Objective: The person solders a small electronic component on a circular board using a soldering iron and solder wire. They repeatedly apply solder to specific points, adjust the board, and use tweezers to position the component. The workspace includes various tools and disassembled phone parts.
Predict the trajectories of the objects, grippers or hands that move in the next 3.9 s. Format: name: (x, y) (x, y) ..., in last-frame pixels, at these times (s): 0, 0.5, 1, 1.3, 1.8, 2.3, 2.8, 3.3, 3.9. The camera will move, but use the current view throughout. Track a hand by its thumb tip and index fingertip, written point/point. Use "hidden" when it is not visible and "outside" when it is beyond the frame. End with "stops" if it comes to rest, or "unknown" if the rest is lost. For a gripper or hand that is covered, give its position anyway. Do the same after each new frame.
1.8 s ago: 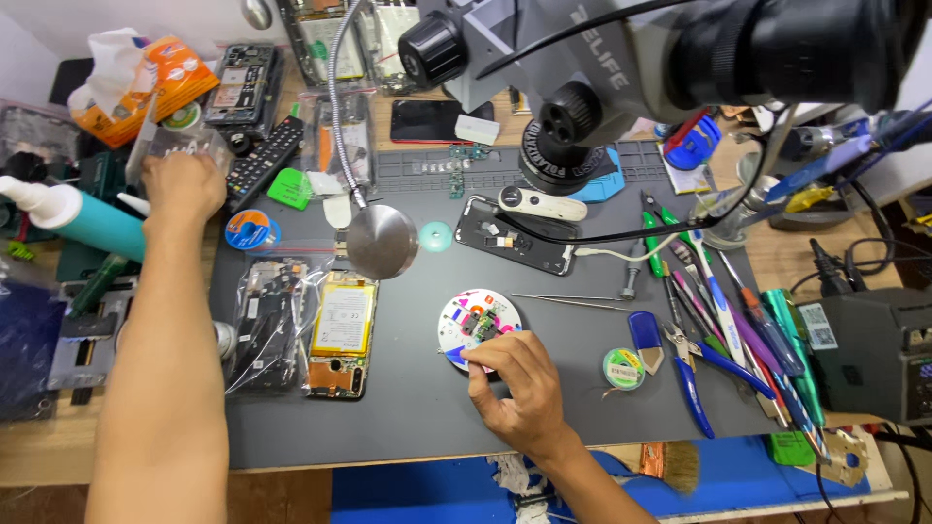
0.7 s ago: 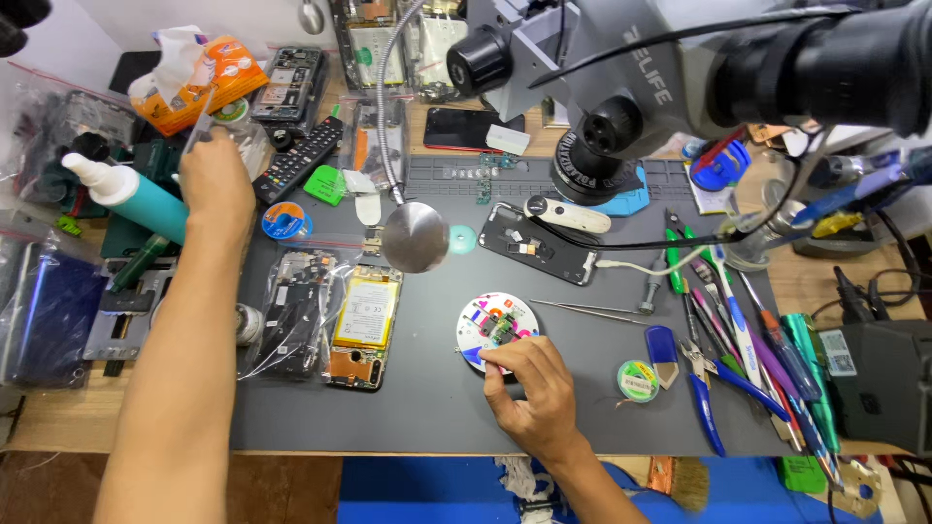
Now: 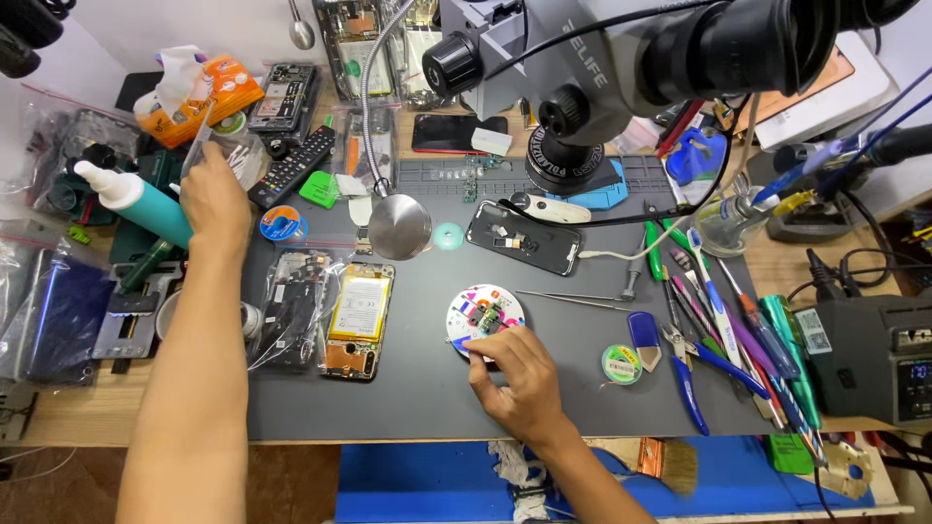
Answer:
round white patterned holder with small circuit board: (485, 323) (499, 319) (506, 324) (506, 324) (501, 323) (496, 322) (486, 321) stops
white cotton swab: hidden (224, 245) (678, 329) (806, 216) (741, 254) (673, 293) (602, 334) (500, 332) (496, 332)
left hand: (216, 179)/(214, 158) (215, 238)/(210, 229) (542, 378)/(544, 335) (455, 339)/(456, 318) (450, 336)/(452, 315) (449, 336)/(449, 313) (492, 363)/(455, 296) stops
right hand: (476, 354)/(471, 350) (494, 355)/(489, 344) (682, 339)/(673, 323) (811, 223)/(820, 212) (786, 211)/(779, 215) (791, 208)/(786, 224) (610, 332)/(609, 335) (505, 334)/(504, 330) (502, 331)/(502, 331)

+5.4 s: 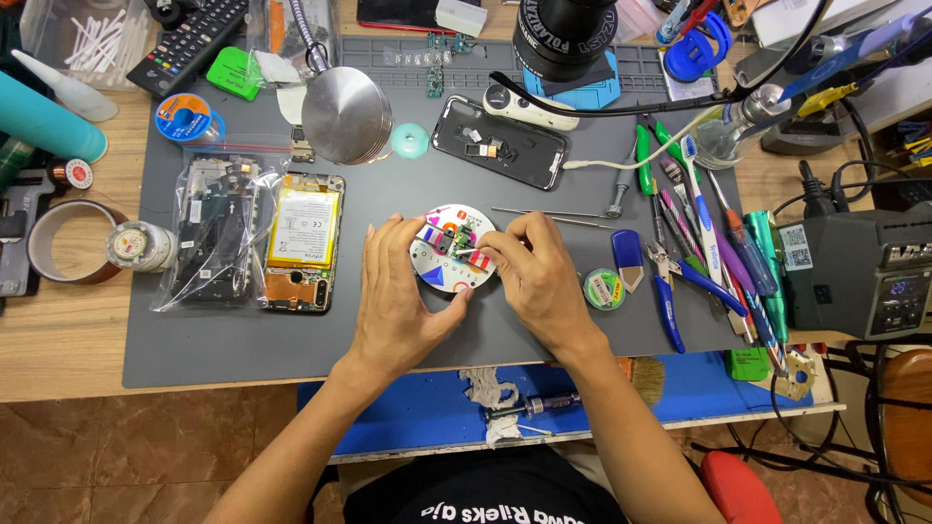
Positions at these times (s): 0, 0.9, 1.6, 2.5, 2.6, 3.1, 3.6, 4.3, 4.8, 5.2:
white cotton swab: (475, 252) (476, 261) (481, 256) (474, 256) (473, 256) (477, 264) (490, 268) (485, 264) stops
right hand: (488, 245)/(486, 246) (478, 263)/(478, 261) (486, 259)/(485, 256) (487, 253)/(485, 249) (485, 253)/(481, 249) (482, 263)/(483, 263) (494, 265)/(493, 262) stops

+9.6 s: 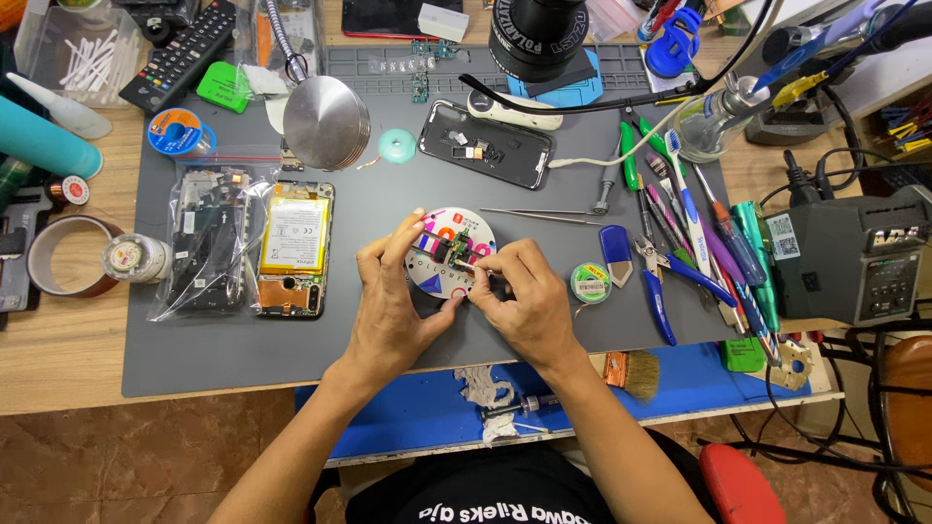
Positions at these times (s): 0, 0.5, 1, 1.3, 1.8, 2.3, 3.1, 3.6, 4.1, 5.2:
white cotton swab: (472, 268) (470, 260) (480, 259) (495, 267) (495, 247) (498, 250) (526, 272) hidden hidden (509, 253)
clear plastic strip of connectors: (402, 64) (402, 64) (402, 64) (402, 64) (402, 64) (402, 64) (420, 91) (454, 240) (424, 254) (432, 260)
left hand: (453, 300)/(420, 223) (454, 299)/(419, 222) (457, 298)/(415, 219) (446, 305)/(404, 216) (409, 281)/(403, 277) (376, 214)/(385, 203) (393, 115)/(405, 107) (426, 230)/(434, 201) (440, 254)/(443, 220) (432, 262)/(434, 248)
right hand: (480, 267)/(479, 267) (480, 262)/(475, 262) (486, 263)/(483, 261) (489, 260)/(486, 256) (506, 248)/(500, 239) (504, 251)/(489, 237) (503, 248)/(492, 228) (476, 252)/(474, 235) (452, 242)/(447, 225) (450, 259)/(454, 264)

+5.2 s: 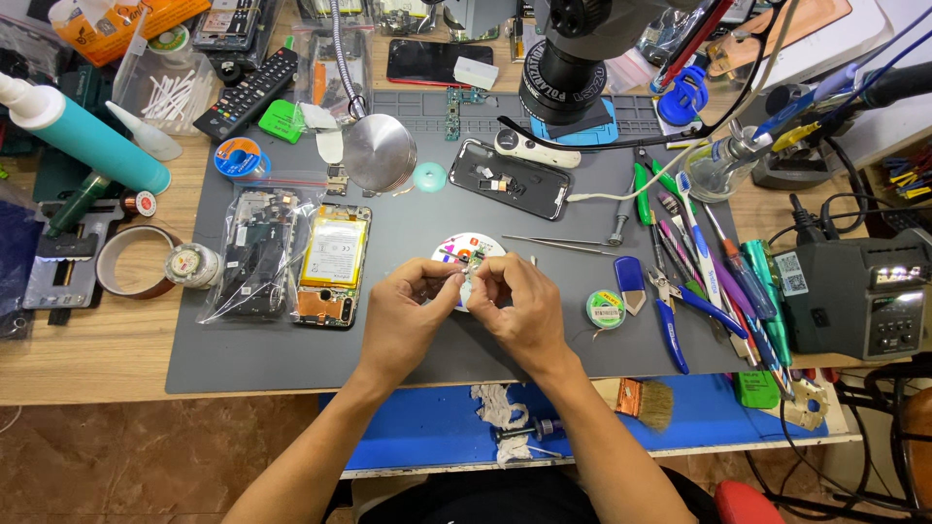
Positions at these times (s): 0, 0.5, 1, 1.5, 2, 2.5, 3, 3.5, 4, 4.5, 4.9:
clear plastic strip of connectors: (460, 277) (455, 273) (447, 273) (451, 267) (446, 250) (429, 239) (412, 229) stops
tiny metal connector: hidden hidden hidden hidden (447, 256) (530, 252) (495, 266) (468, 270) stops
left hand: (460, 279)/(462, 267) (460, 275)/(459, 265) (446, 271)/(447, 266) (451, 264)/(453, 262) (432, 258)/(440, 248) (412, 227)/(414, 209) (450, 281)/(465, 239) (465, 277)/(464, 267) (465, 275)/(461, 275) (413, 247)/(422, 231) (416, 247)/(423, 231)
right hand: (476, 278)/(480, 282) (473, 264)/(476, 261) (459, 277)/(459, 274) (455, 285)/(454, 280) (469, 269)/(449, 240) (534, 252)/(529, 244) (498, 267)/(498, 249) (474, 266)/(469, 262) (474, 270)/(473, 272) (474, 272)/(483, 276) (472, 271)/(483, 276)

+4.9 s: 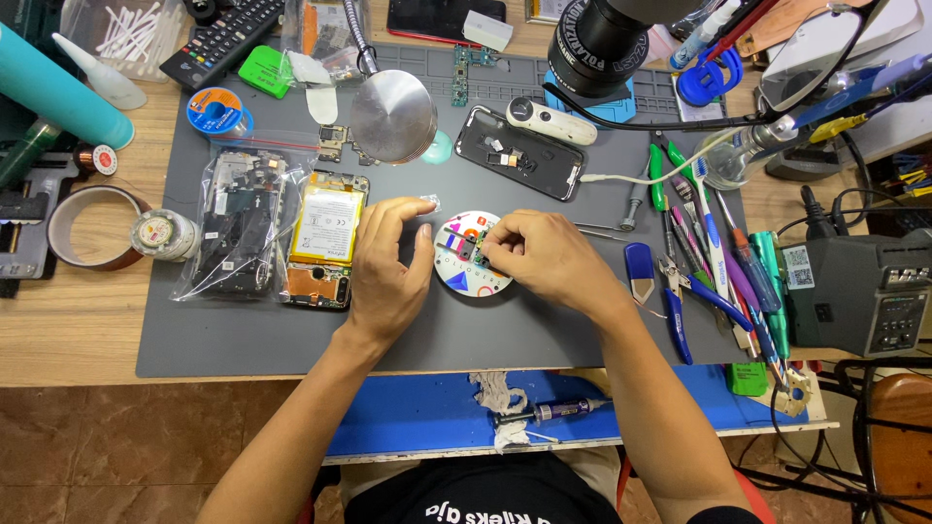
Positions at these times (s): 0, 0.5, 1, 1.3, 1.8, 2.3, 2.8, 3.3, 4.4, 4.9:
round white patterned holder with small circuit board: (475, 255) (475, 255) (475, 255) (475, 255) (478, 253) (501, 256) (484, 256) (490, 255) (490, 262) (491, 262)
left hand: (423, 225)/(432, 208) (422, 226)/(433, 210) (419, 229)/(436, 210) (422, 230)/(439, 211) (478, 309)/(446, 242) (496, 304)/(454, 219) (505, 304)/(457, 208) (484, 312)/(471, 212) (486, 313)/(488, 259) (489, 312)/(489, 261)
right hand: (482, 253)/(491, 258) (482, 254)/(493, 255) (509, 240)/(492, 230) (520, 236)/(499, 221) (503, 243)/(500, 192) (547, 274)/(554, 226) (550, 289)/(542, 242) (536, 266)/(537, 218) (537, 264)/(523, 239) (537, 265)/(523, 240)

